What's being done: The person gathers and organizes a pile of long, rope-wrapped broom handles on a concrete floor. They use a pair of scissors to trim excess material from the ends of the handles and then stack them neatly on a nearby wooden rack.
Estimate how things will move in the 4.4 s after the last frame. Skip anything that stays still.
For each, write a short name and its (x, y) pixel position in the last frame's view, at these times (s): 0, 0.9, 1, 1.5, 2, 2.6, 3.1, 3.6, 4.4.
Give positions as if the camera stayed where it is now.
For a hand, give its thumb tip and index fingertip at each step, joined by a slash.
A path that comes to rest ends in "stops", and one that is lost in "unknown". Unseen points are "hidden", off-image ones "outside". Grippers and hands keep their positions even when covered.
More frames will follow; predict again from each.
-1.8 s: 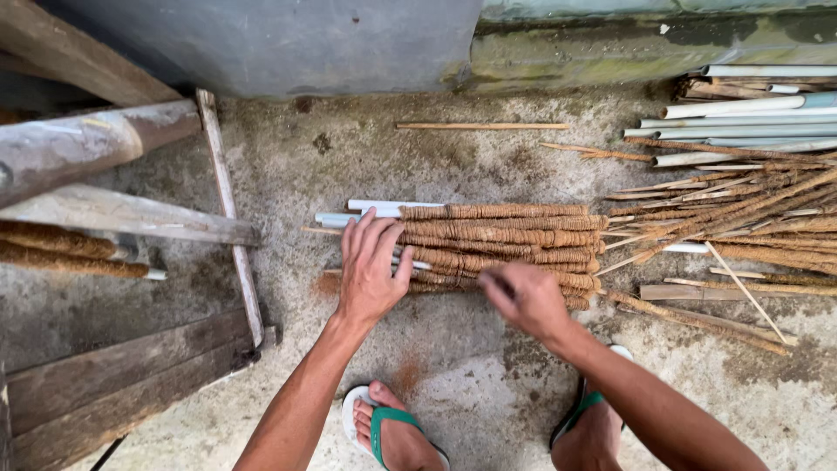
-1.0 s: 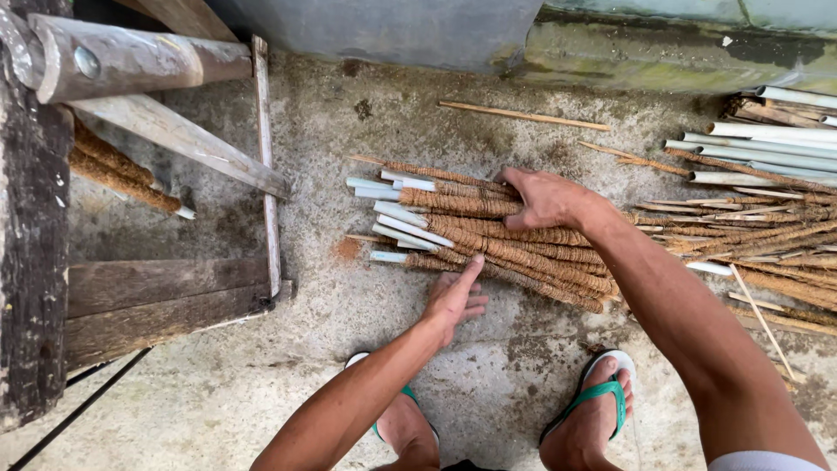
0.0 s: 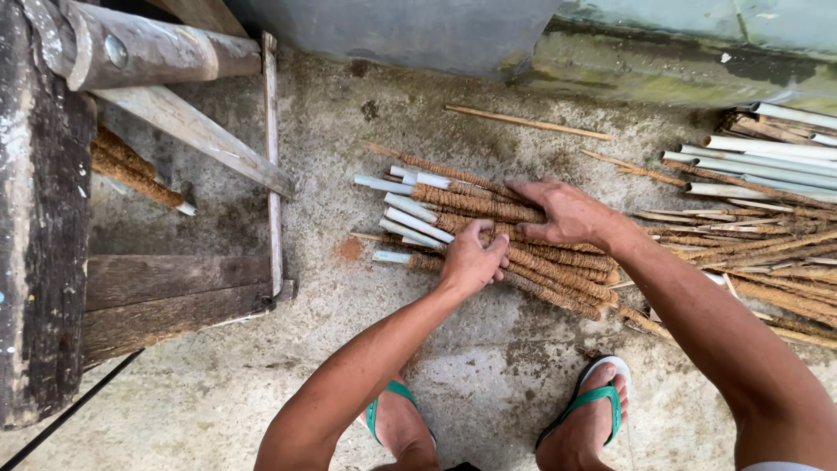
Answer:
thin rope-wrapped wooden stick: (460, 177) (454, 159) stops
left hand: (508, 239)/(493, 225) (477, 235)/(473, 222) (465, 234)/(462, 220) outside/(35, 362) outside unknown
right hand: (526, 232)/(510, 180) (532, 241)/(493, 201) (527, 222)/(489, 187) unknown

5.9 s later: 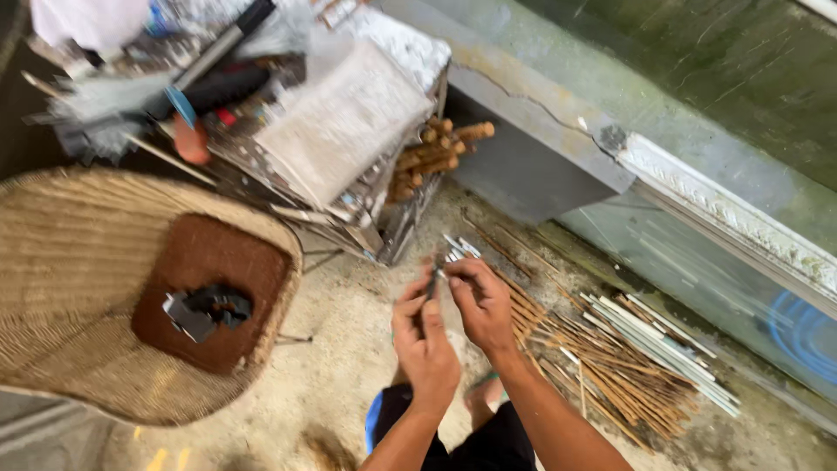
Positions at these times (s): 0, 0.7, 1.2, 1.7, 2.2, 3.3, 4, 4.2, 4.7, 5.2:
black-handled scissors: (435, 275) (552, 307) (512, 303) (543, 250) stops
wicker chair with brown seat: (163, 294) (163, 294) (163, 294) (163, 294) (163, 294) (137, 292) (83, 352) (84, 349) (91, 354) (36, 401)
left hand: (431, 307)/(428, 296) (565, 295)/(561, 294) (498, 312)/(493, 306) (332, 419)/(326, 421) outside (109, 446)/(127, 447) outside outside outside outside
right hand: (456, 279)/(452, 267) (569, 281)/(578, 277) (501, 304)/(502, 289) (502, 280)/(513, 267) (268, 266)/(262, 257) (193, 205)/(200, 189) (141, 248)/(145, 234) (147, 248)/(154, 230) (167, 258)/(175, 243) (110, 280)/(113, 266)

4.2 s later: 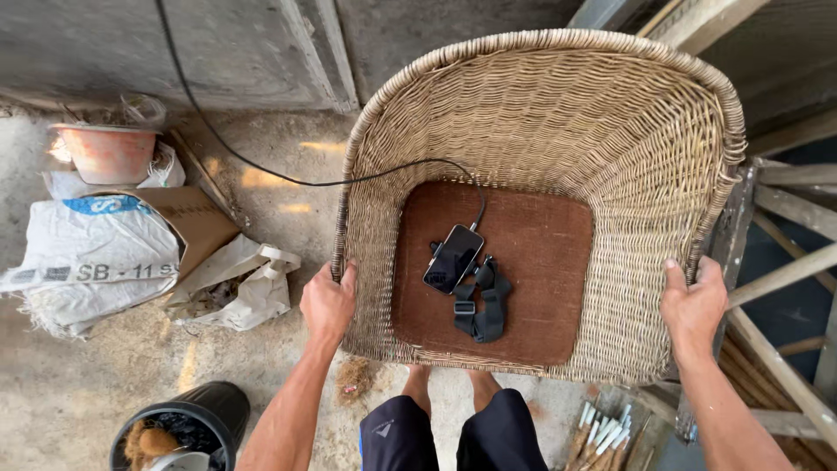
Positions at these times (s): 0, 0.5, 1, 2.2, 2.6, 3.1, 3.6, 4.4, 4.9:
wicker chair with brown seat: (523, 220) (526, 238) (454, 189) (433, 189) (452, 214) (430, 268) stops
left hand: (352, 261)/(343, 270) (345, 255)/(334, 260) (299, 231)/(288, 250) (290, 229)/(275, 239) (300, 256)/(254, 247) (337, 469)/(309, 468) outside/(358, 462) (413, 469)/(398, 440) outside
right hand: (672, 262)/(695, 261) (673, 297)/(690, 295) (611, 221)/(625, 216) (604, 214)/(618, 209) (611, 271)/(630, 252) (551, 433)/(552, 430) outside outside outside

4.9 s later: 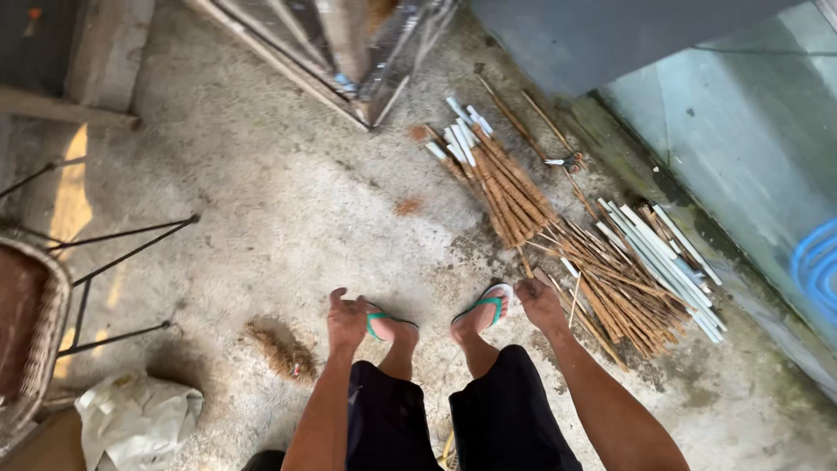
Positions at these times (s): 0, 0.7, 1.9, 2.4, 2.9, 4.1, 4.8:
black-handled scissors: (566, 162) (540, 146) (532, 209) (523, 195) (539, 188) (565, 191) (565, 191)
small bunch of rope-wrapped poles: hidden hidden hidden hidden hidden (473, 210) (520, 235)
thin dark tie string: hidden hidden (486, 175) (488, 173) (478, 179) (425, 219) hidden
left hand: (363, 295)/(343, 287) (480, 201)/(475, 182) (506, 185)/(503, 183) (504, 185)/(503, 182) (499, 188)/(499, 187) (421, 244)/(420, 242) (431, 246)/(424, 244)
right hand: (517, 283)/(521, 279) (552, 160)/(546, 145) (533, 218)/(527, 219) (522, 194)/(517, 203) (539, 197)/(530, 193) (481, 244)/(489, 211) (528, 268)/(532, 228)

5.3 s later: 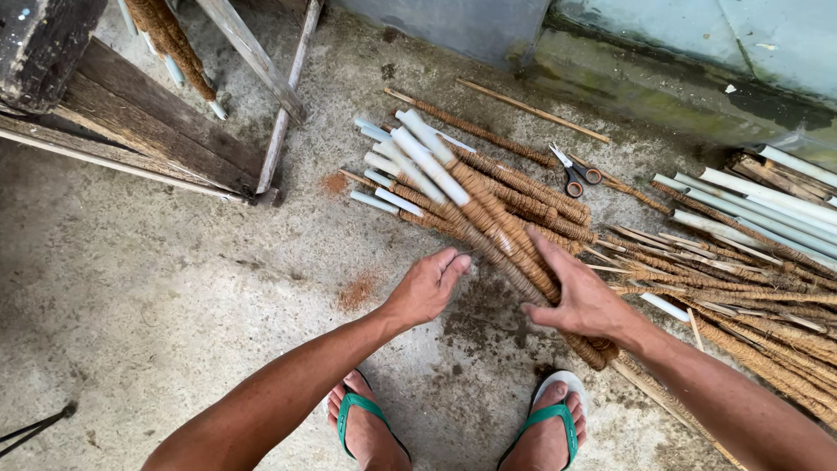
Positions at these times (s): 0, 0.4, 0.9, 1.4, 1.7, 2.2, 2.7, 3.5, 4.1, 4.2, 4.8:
small bunch of rope-wrapped poles: (500, 235) (582, 169) (561, 189) (561, 199) (551, 202) (432, 218) (361, 178) (248, 106) (242, 116) (245, 113) (250, 119)
left hand: (467, 262)/(458, 280) (394, 311)/(391, 317) (454, 249)/(442, 231) (496, 230)/(484, 226) (439, 311)/(449, 301) (409, 259)/(405, 238) (367, 153)/(377, 154) (265, 115)/(297, 108) (286, 164)/(315, 162) (290, 165)/(318, 162) (300, 163)/(324, 158)
right hand: (529, 315)/(538, 226) (583, 267)/(613, 177) (586, 293)/(598, 200) (589, 303)/(598, 208) (582, 297)/(586, 204) (472, 287)/(463, 195) (416, 249)/(419, 166) (311, 149)/(301, 112) (295, 159)/(281, 108) (295, 158)/(285, 107) (304, 151)/(292, 112)

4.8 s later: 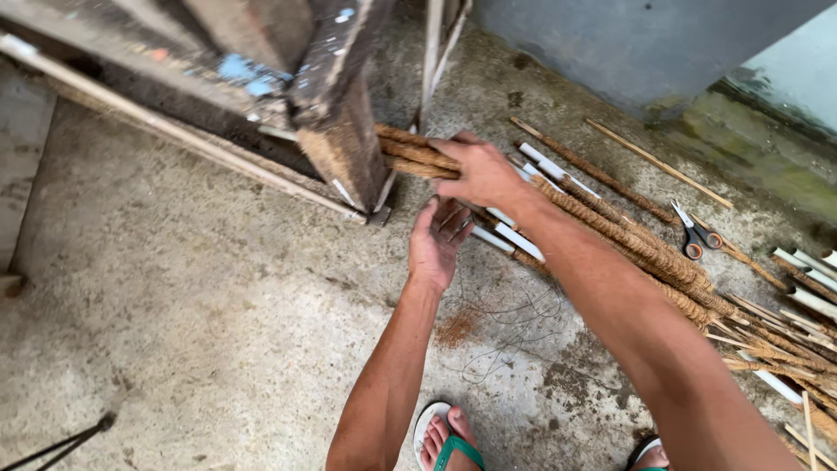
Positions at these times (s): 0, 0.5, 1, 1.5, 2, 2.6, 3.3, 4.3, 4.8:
small bunch of rope-wrapped poles: (412, 153) (562, 230) (462, 260) stops
left hand: (429, 201)/(446, 195) (323, 336)/(317, 327) (155, 396)/(118, 404) (144, 406)/(114, 409) (146, 402)/(121, 404) (145, 398)/(119, 401) (136, 391)/(114, 396) (123, 387)/(114, 379) (312, 344)/(283, 328)
right hand: (441, 190)/(431, 143) (641, 312)/(654, 253) (346, 359)/(310, 346) (216, 143)/(200, 129) (177, 164)/(179, 136) (196, 138)/(200, 138) (226, 120)/(225, 123) (195, 402)/(177, 408) outside

